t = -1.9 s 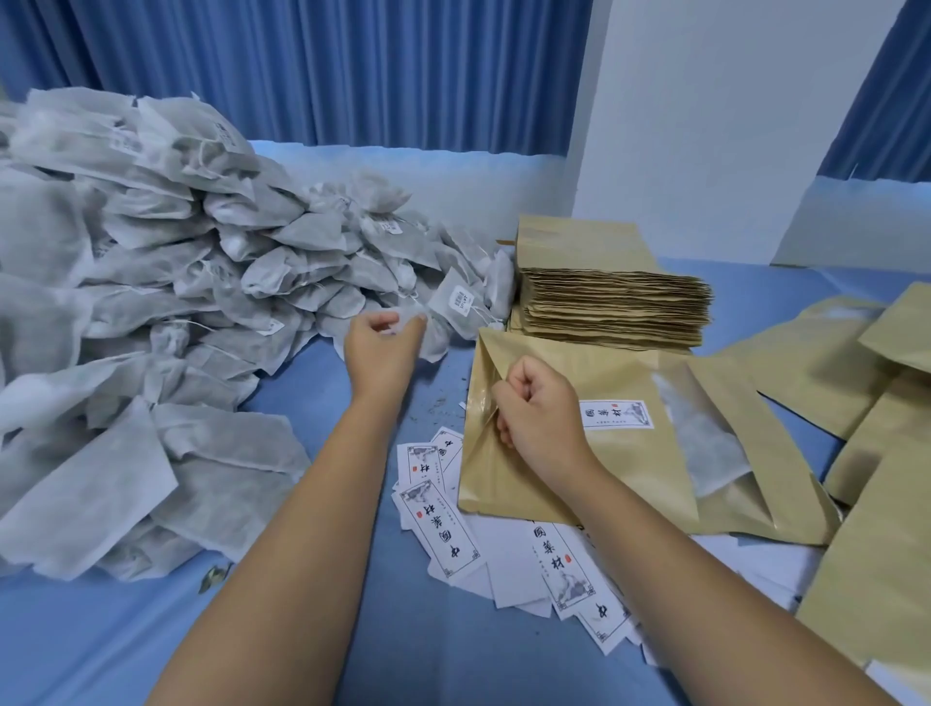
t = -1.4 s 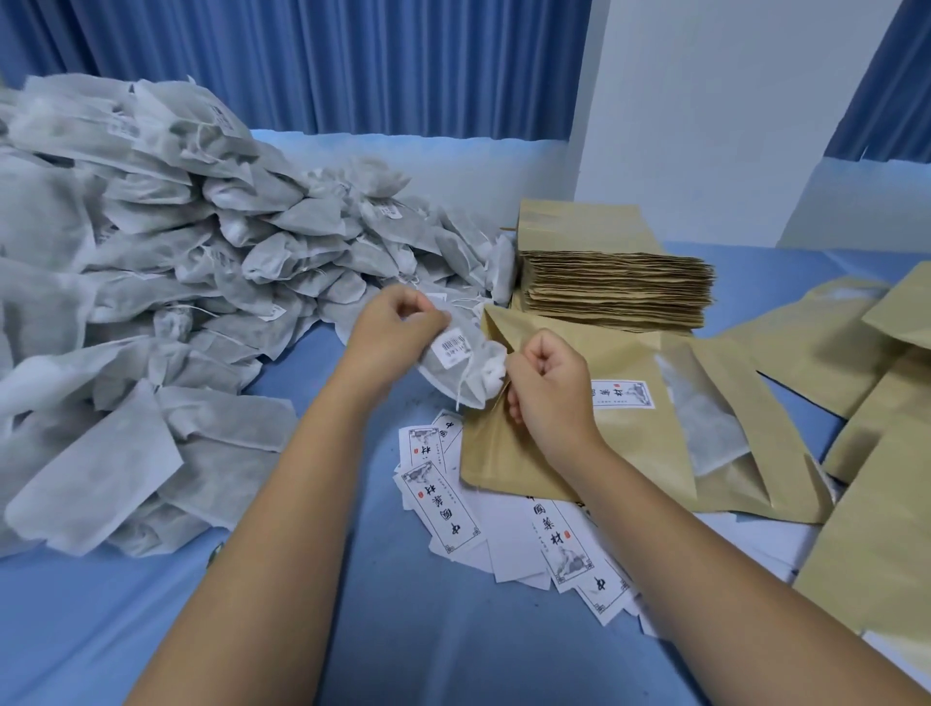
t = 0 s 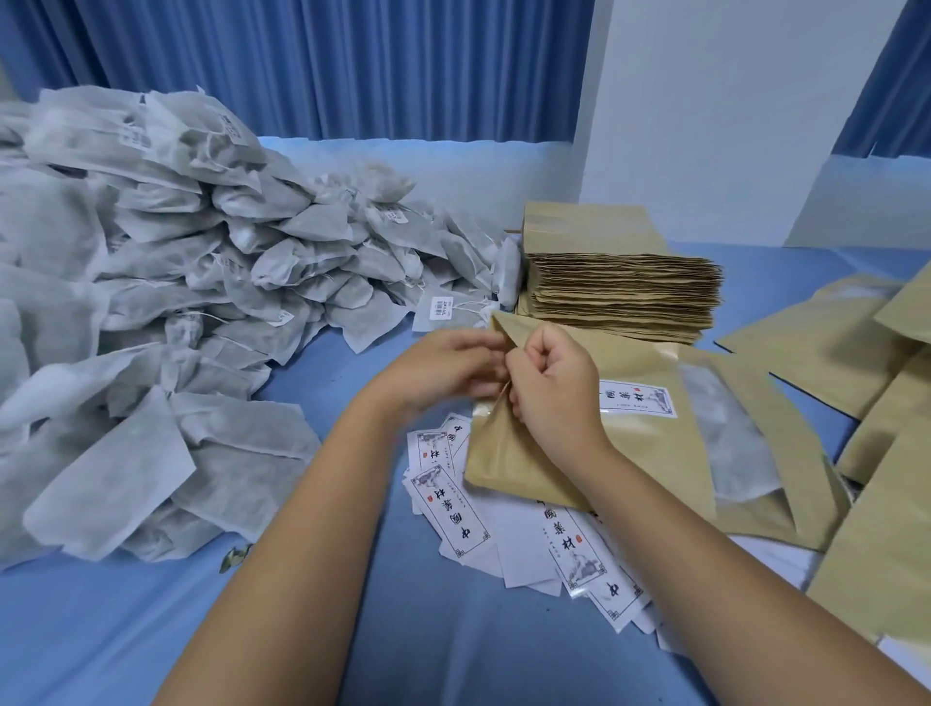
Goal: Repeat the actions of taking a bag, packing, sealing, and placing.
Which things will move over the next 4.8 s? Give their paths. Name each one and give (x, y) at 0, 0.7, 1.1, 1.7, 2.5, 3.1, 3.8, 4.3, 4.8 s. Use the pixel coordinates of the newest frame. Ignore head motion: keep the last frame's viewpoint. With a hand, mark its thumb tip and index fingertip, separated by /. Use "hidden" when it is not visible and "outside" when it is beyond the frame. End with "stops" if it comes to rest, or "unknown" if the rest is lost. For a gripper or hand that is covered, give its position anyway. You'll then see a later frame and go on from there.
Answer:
labeled kraft paper pouch: (655, 422) (657, 423) (660, 422) (654, 418) (658, 408) (692, 408) (686, 408) (661, 410) (648, 413)
white herb sachet: (452, 310) (452, 310) (445, 329) (503, 380) hidden hidden hidden hidden hidden
white paper label: hidden hidden hidden hidden hidden (510, 405) (505, 358) hidden hidden
left hand: (491, 362)/(510, 363) (433, 331)/(437, 323) (430, 308)/(410, 304) (500, 348)/(492, 346) (514, 381)/(532, 388) (517, 403)/(501, 387) (460, 357)/(451, 381) (530, 390)/(537, 399) (522, 381)/(523, 389)
right hand: (519, 356)/(539, 366) (524, 362)/(539, 371) (526, 362)/(539, 371) (530, 349)/(553, 360) (537, 344)/(564, 353) (573, 340)/(596, 351) (565, 345)/(585, 354) (532, 352)/(557, 357) (515, 360)/(542, 366)

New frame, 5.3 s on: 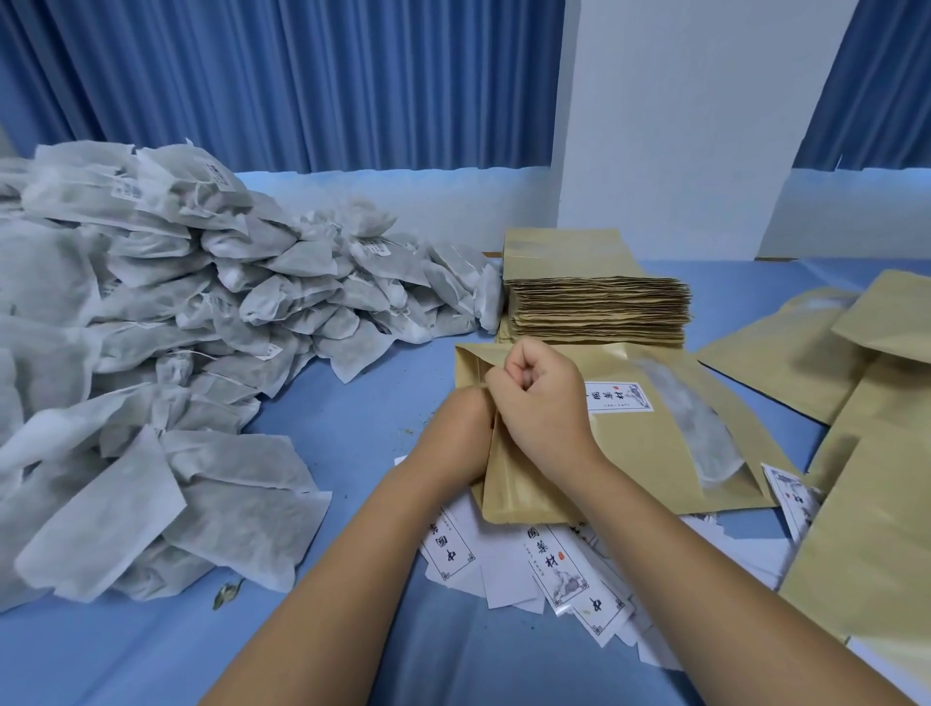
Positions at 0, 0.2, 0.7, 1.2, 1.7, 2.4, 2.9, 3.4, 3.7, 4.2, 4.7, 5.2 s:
labeled kraft paper pouch: (623, 426) (629, 420) (631, 423) (631, 433) (631, 371) (452, 308) (473, 310) (483, 315) (489, 313) (492, 311) (501, 313) (519, 314)
left hand: (497, 416)/(505, 424) (485, 371)/(487, 368) (485, 409)/(507, 408) (490, 343)/(527, 382) (502, 370)/(513, 368) (407, 355)/(406, 336) (428, 314)/(443, 316) (495, 360)/(495, 358) (500, 349)/(506, 379) (509, 356)/(508, 380) (487, 347)/(489, 378) (484, 346)/(481, 375)
right hand: (500, 379)/(518, 386) (514, 366)/(537, 372) (496, 379)/(516, 386) (498, 363)/(486, 347) (496, 359)/(475, 343) (508, 371)/(496, 389) (531, 361)/(523, 366) (514, 372)/(510, 389) (525, 360)/(508, 369) (520, 363)/(511, 383) (522, 355)/(520, 351) (514, 364)/(512, 385)

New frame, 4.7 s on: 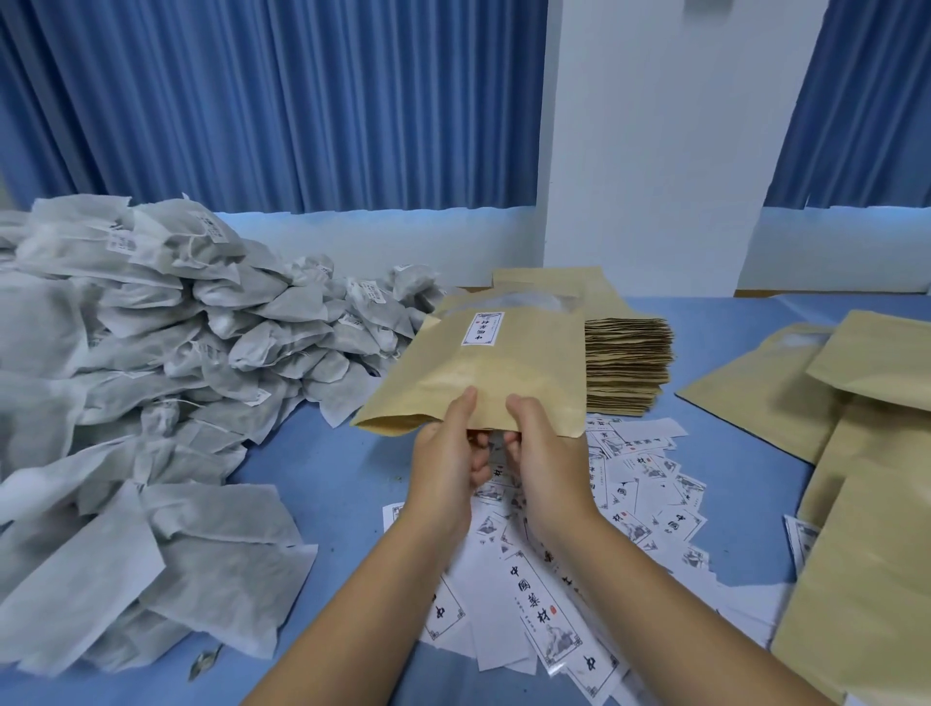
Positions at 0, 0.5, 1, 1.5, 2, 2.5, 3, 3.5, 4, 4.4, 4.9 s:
labeled kraft paper pouch: (487, 360) (505, 360) (519, 359) (540, 356) (558, 356) (551, 356) (556, 359) (535, 359) (510, 357) (491, 358) (457, 361)
left hand: (474, 393)/(477, 424) (471, 392)/(469, 421) (472, 390)/(472, 390) (471, 386)/(480, 402) (462, 392)/(472, 420) (478, 400)/(475, 418) (482, 400)/(478, 417) (450, 398)/(440, 415) (467, 401)/(454, 426) (475, 396)/(465, 424) (450, 397)/(444, 418)
right hand: (509, 401)/(507, 397) (502, 409)/(500, 432) (499, 400)/(517, 448) (496, 402)/(509, 445) (503, 406)/(521, 451) (505, 410)/(512, 439) (491, 408)/(510, 444) (496, 409)/(510, 444) (492, 402)/(501, 445) (495, 393)/(504, 437) (517, 388)/(503, 406)

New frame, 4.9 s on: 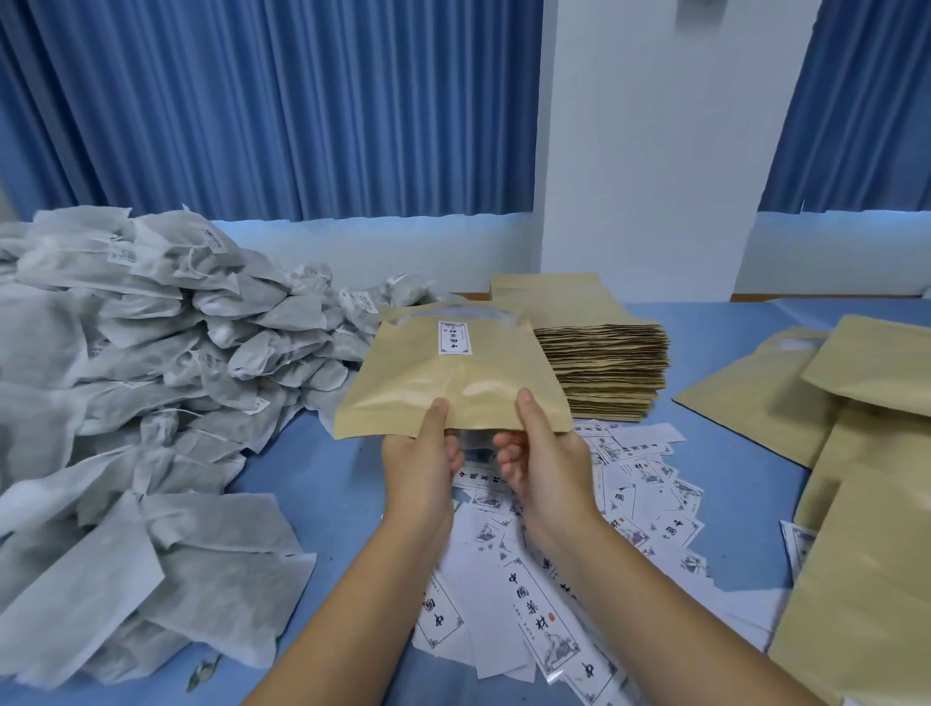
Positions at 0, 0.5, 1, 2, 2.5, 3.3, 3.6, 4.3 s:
labeled kraft paper pouch: (454, 368) (787, 229) hidden hidden hidden hidden hidden hidden
plain kraft paper pouch: (560, 298) (560, 298) (547, 298) (642, 513) (662, 513) (672, 512) (669, 510) (670, 503)
left hand: (447, 404)/(441, 425) (500, 419)/(468, 402) (472, 426)/(476, 430) (485, 398)/(514, 396) (497, 443)/(529, 457) (503, 431)/(521, 473) (490, 483)/(513, 481) (483, 477)/(498, 477)
right hand: (514, 395)/(500, 413) (638, 329)/(628, 330) (559, 361)/(563, 322) (482, 429)/(501, 443) (465, 452)/(506, 464) (500, 437)/(512, 469) (494, 459)/(506, 490) (475, 449)/(523, 485)

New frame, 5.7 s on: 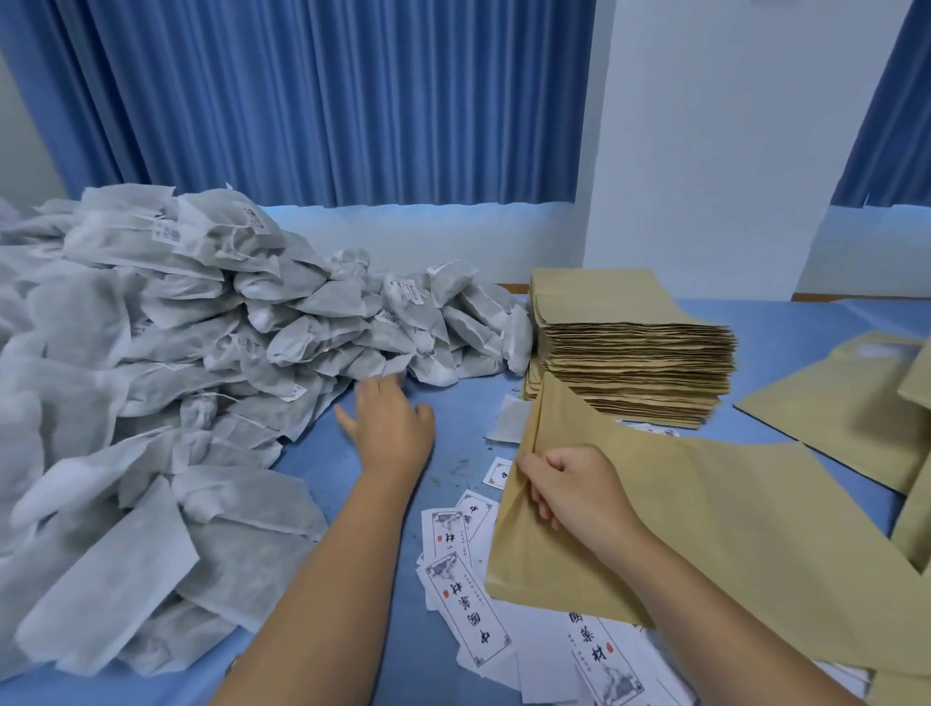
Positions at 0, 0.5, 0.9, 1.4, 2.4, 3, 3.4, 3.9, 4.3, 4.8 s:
plain kraft paper pouch: (698, 524) (712, 536) (723, 532) (722, 533) (669, 513) (656, 512) (658, 513) (653, 525) stops
white herb sachet: (381, 373) (513, 402) (565, 458) hidden hidden hidden hidden hidden hidden hidden
white herb sachet: (250, 498) (250, 498) (250, 498) (250, 498) (250, 498) (238, 505) (295, 506) (420, 440) (492, 467) hidden
left hand: (412, 400)/(393, 380) (503, 391)/(501, 378) (542, 442)/(544, 429) (538, 476)/(539, 474) (514, 497)/(542, 501) (342, 503)/(328, 466) (385, 460)/(379, 447) (377, 403)/(393, 391) (502, 439)/(484, 413) (511, 479)/(525, 497)
right hand: (527, 462)/(538, 499) (528, 447)/(542, 491) (560, 459)/(557, 470) (536, 461)/(573, 482) (509, 451)/(541, 494) (477, 477)/(508, 515) (479, 475)/(505, 515) (498, 445)/(521, 494) (515, 429)/(536, 478) (502, 443)/(527, 496)

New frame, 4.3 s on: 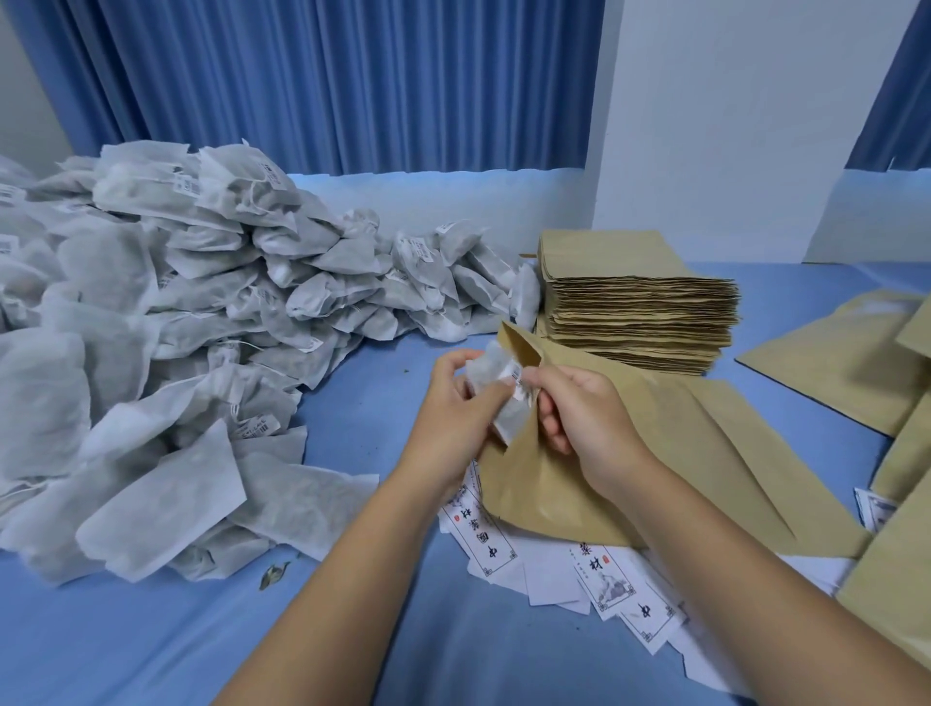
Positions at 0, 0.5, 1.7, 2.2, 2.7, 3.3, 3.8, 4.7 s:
white herb sachet: (301, 504) (301, 504) (336, 519) (448, 358) (511, 388) (498, 409) (507, 392) hidden
left hand: (508, 380)/(492, 357) (517, 418)/(529, 431) (364, 468)/(362, 455) (405, 359)/(410, 340) (486, 417)/(492, 380) (502, 402)/(462, 375) (511, 425)/(494, 381) (490, 403)/(499, 406)
right hand: (521, 370)/(540, 411) (508, 383)/(531, 427) (480, 412)/(506, 452) (495, 391)/(518, 437) (540, 378)/(550, 413) (526, 381)/(555, 415) (520, 387)/(545, 422) (498, 390)/(525, 435)

